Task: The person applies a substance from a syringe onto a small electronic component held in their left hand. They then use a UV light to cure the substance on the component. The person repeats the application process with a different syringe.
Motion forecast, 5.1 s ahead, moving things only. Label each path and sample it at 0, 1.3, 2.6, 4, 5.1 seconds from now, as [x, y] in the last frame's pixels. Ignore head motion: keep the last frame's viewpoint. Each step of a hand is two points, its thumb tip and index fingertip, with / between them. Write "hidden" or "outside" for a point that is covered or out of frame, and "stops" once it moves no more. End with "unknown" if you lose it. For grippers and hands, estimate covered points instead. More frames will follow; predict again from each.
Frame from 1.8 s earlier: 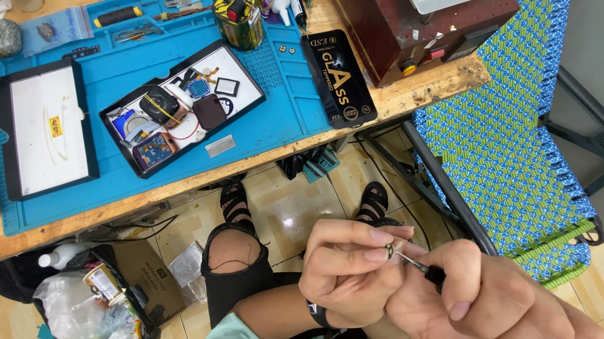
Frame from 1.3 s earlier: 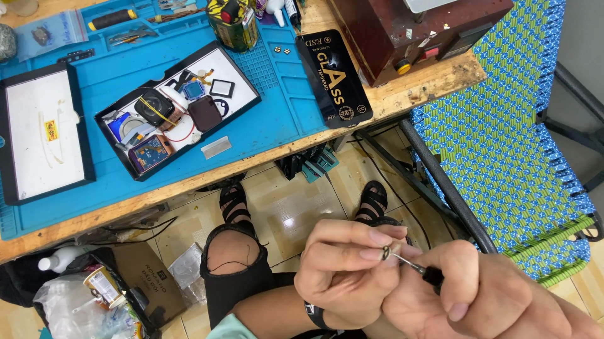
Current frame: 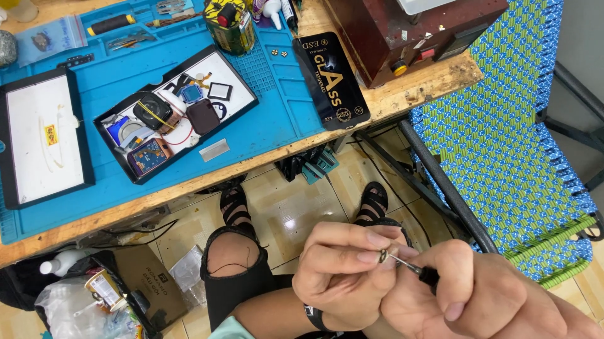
small round electronic component: [383, 255] [383, 258] [382, 257] [131, 195] [325, 236]
black syringe with white label: [430, 277] [428, 281] [427, 283] hidden [311, 104]
green and yellow UV lamp: [231, 28] [231, 28] [231, 28] [184, 35] [443, 247]
left hand: [391, 263]/[370, 262] [393, 266]/[369, 265] [397, 258]/[369, 265] [139, 200]/[121, 201] [330, 241]/[316, 232]
right hand: [512, 298]/[517, 336] [462, 293]/[495, 309] [526, 318]/outside [217, 34]/outside [495, 268]/[522, 261]

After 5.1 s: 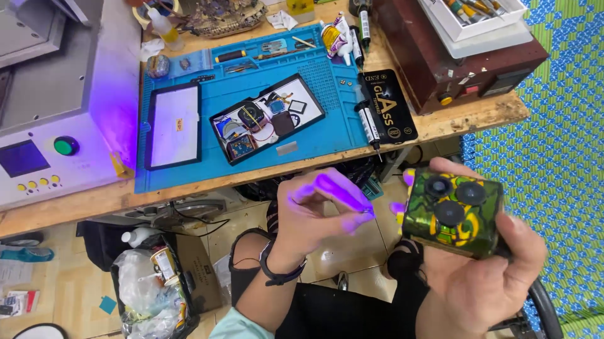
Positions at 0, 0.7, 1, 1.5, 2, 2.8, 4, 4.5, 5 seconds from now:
small round electronic component: [366, 211] [357, 199] [359, 208] [361, 214] [360, 211] [361, 214] [366, 209] stops
green and yellow UV lamp: [453, 212] [390, 202] [407, 197] [414, 207] [411, 204] [411, 208] [412, 206] [408, 205] [404, 207]
left hand: [369, 216]/[360, 207] [362, 203]/[353, 197] [360, 217]/[350, 206] [360, 221]/[344, 209] [362, 222]/[349, 201] [362, 222]/[350, 206] [365, 222]/[351, 207] [364, 219]/[354, 201] [365, 220]/[355, 200]
right hand: [500, 245]/[513, 229] [440, 245]/[427, 212] [474, 234]/[460, 200] [483, 243]/[467, 214] [478, 243]/[462, 212] [480, 252]/[470, 219] [479, 249]/[467, 217] [475, 248]/[466, 214] [470, 251]/[463, 220]

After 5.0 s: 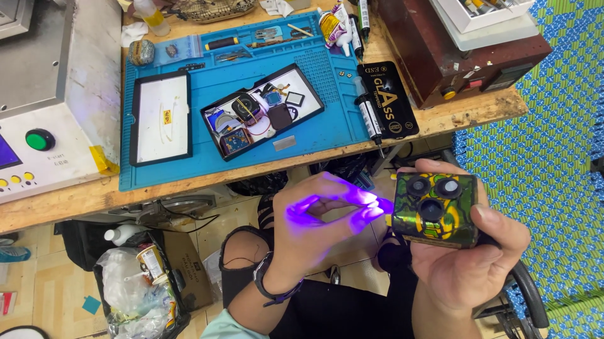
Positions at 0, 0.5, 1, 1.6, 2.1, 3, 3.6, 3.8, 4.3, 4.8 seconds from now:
green and yellow UV lamp: [434, 209] [435, 207] [436, 208] [440, 206] [440, 207] [447, 204] [450, 209] stops
right hand: [490, 252]/[482, 219] [489, 249]/[480, 214] [493, 249]/[483, 214] [495, 248]/[486, 211] [493, 248]/[488, 208] [502, 243]/[496, 208] [503, 252]/[501, 215] [502, 255]/[498, 217] [497, 245]/[499, 223] [499, 247]/[500, 225]

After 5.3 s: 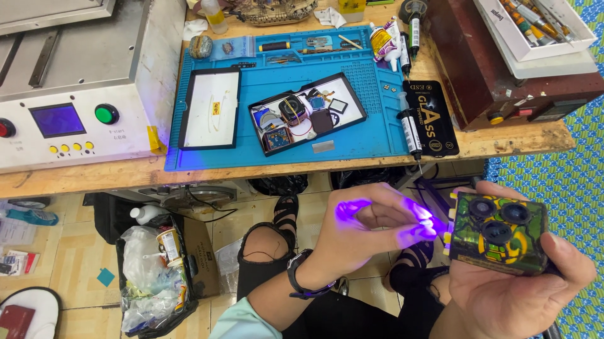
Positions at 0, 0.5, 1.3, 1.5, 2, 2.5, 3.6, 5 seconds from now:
right hand: [552, 269]/[552, 249] [556, 284]/[554, 248] [558, 282]/[553, 252] [558, 286]/[556, 254] [562, 288]/[557, 254] [556, 275]/[557, 257] [556, 274]/[558, 257] [557, 284]/[560, 255]

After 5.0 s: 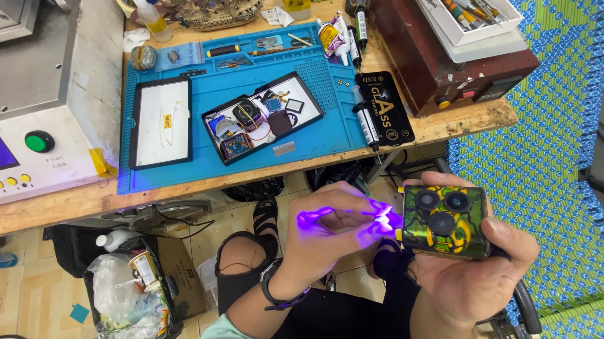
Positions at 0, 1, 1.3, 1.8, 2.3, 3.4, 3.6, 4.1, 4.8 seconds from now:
small round electronic component: [384, 217] [385, 218] [385, 218] [380, 223] [375, 223] [378, 222] [379, 222] [378, 223] [344, 204]
left hand: [381, 232]/[376, 211] [382, 231]/[377, 216] [381, 230]/[375, 217] [381, 231]/[370, 219] [376, 231]/[365, 220] [377, 229]/[371, 218] [377, 230]/[371, 218] [378, 229]/[372, 217] [340, 213]/[336, 201]
right hand: [497, 262]/[496, 234] [499, 262]/[498, 237] [500, 265]/[496, 237] [502, 258]/[505, 245] [489, 251]/[495, 247] [499, 265]/[494, 239] [500, 264]/[494, 239] [499, 266]/[492, 238] [511, 258]/[488, 213]

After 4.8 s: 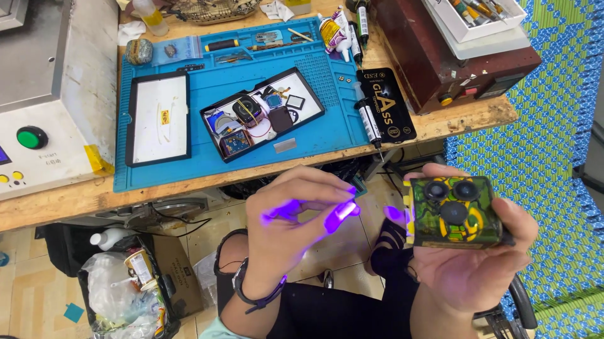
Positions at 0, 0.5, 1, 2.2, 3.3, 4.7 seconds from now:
small round electronic component: [353, 201] [284, 190] [281, 196] [289, 188] [391, 225] [387, 248]
black syringe with white label: [368, 121] [368, 121] [368, 121] [360, 116] [522, 242] [501, 290]
green and yellow UV lamp: [455, 212] [357, 146] [313, 121] [325, 126] stops
left hand: [349, 209]/[345, 198] [283, 193]/[274, 176] [282, 200]/[274, 190] [293, 195]/[284, 181] [395, 234]/[379, 222] [391, 258]/[374, 247]
right hand: [522, 253]/[499, 209] [364, 150]/[361, 116] [294, 130]/[303, 101] [362, 129]/[370, 117] [528, 257]/[502, 227] [491, 306]/[482, 275]

